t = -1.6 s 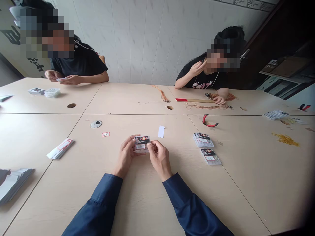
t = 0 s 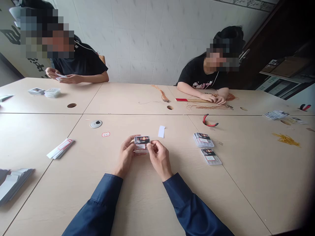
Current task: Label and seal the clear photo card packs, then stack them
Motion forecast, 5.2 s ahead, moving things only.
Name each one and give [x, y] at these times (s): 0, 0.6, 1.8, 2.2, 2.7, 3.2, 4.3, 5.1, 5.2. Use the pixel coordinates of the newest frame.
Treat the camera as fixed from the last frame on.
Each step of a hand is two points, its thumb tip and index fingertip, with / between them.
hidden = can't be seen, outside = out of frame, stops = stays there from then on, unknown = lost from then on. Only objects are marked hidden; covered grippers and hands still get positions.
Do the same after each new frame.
left hand: [139, 146]/[141, 136] [139, 145]/[141, 136] [139, 145]/[141, 136] [139, 145]/[140, 137] [139, 144]/[138, 140] [142, 143]/[138, 132] [139, 141]/[137, 136] [138, 139]/[139, 137] [138, 139]/[139, 137]
right hand: [148, 144]/[148, 147] [149, 144]/[148, 147] [148, 144]/[148, 147] [149, 145]/[148, 147] [148, 145]/[147, 144] [152, 143]/[150, 137] [150, 143]/[149, 137] [148, 142]/[148, 141] [147, 143]/[146, 143]

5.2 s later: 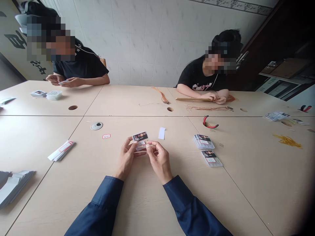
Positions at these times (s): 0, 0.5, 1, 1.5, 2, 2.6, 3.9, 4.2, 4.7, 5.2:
clear plastic pack with black photo card: [141, 141] [145, 142] stops
left hand: [138, 140]/[139, 138] [147, 146]/[142, 137] [147, 146]/[143, 135] [147, 146]/[143, 135] [148, 148]/[142, 136] stops
right hand: [148, 145]/[146, 145] [147, 145]/[147, 147] [147, 147]/[147, 148] [148, 146]/[149, 148] [147, 147]/[147, 149] [147, 147]/[147, 150] [145, 149]/[145, 153] [145, 149]/[145, 153] [147, 147]/[146, 150] [148, 146]/[148, 148]

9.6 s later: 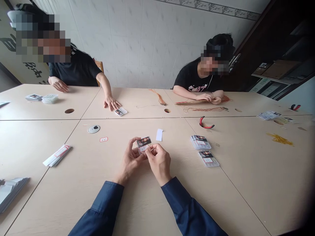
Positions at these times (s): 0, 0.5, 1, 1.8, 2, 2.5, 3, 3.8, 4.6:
clear plastic pack with black photo card: [144, 144] [144, 144] [144, 145] [145, 148] [148, 148] [206, 158] [209, 158] [209, 158] [214, 163]
left hand: [148, 151]/[140, 140] [149, 151]/[141, 140] [149, 153]/[141, 139] [149, 157]/[142, 139] [149, 156]/[143, 139] [150, 153]/[146, 142] [148, 151]/[144, 143] [122, 155]/[118, 160] [114, 156]/[112, 164]
right hand: [148, 148]/[149, 149] [148, 148]/[149, 150] [152, 144]/[154, 147] [152, 148]/[148, 148] [154, 149]/[149, 149] [220, 164]/[208, 162] [222, 162]/[216, 159] [222, 167]/[221, 161] [222, 177]/[218, 169]

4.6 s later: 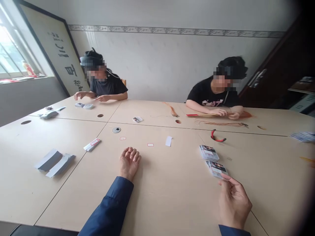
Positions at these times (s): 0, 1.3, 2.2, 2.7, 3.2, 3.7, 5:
clear plastic pack with black photo card: [219, 170] [215, 164] stops
white label backing strip: [169, 141] [166, 148] [163, 149] [163, 148] [157, 145] [149, 150] [148, 150]
left hand: [131, 148]/[129, 154] [136, 149]/[135, 155] [138, 149]/[137, 154] [139, 149]/[138, 155] [144, 150]/[145, 149] [146, 151]/[142, 153] [147, 151]/[146, 152]
right hand: [222, 180]/[221, 175] [165, 150]/[165, 149] [164, 151]/[164, 149] [165, 152]/[164, 148] [159, 146]/[157, 147] [155, 147]/[148, 153] [149, 152]/[149, 154]

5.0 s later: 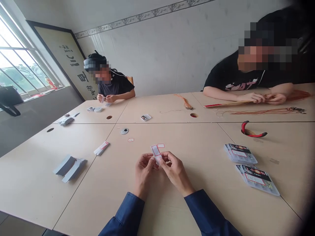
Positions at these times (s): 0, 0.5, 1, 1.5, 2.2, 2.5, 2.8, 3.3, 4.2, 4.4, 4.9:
white label backing strip: [157, 155] [159, 155] [150, 153] [74, 172] [73, 167] [74, 167] [75, 167] [75, 167] hidden hidden hidden
clear plastic pack with black photo card: [146, 117] [146, 117] [146, 117] [146, 117] [146, 117] [146, 117] [146, 117] [146, 117] [147, 117] [149, 118] [163, 149]
left hand: [156, 157]/[155, 157] [158, 157]/[159, 156] [156, 157]/[156, 155] [78, 167]/[78, 169] [73, 170]/[75, 165] [79, 171]/[77, 164] [78, 166]/[75, 159] [114, 145]/[117, 143] [147, 121]/[143, 114] [149, 122]/[144, 115] [156, 149]/[155, 136]
right hand: [159, 158]/[159, 159] [160, 157]/[162, 158] [155, 163]/[155, 161] [155, 163]/[154, 163] [156, 162]/[156, 163] [156, 162]/[156, 164] [156, 162]/[156, 164] [156, 160]/[155, 165] [156, 160]/[154, 164] [157, 158]/[155, 162] [170, 147]/[168, 144]

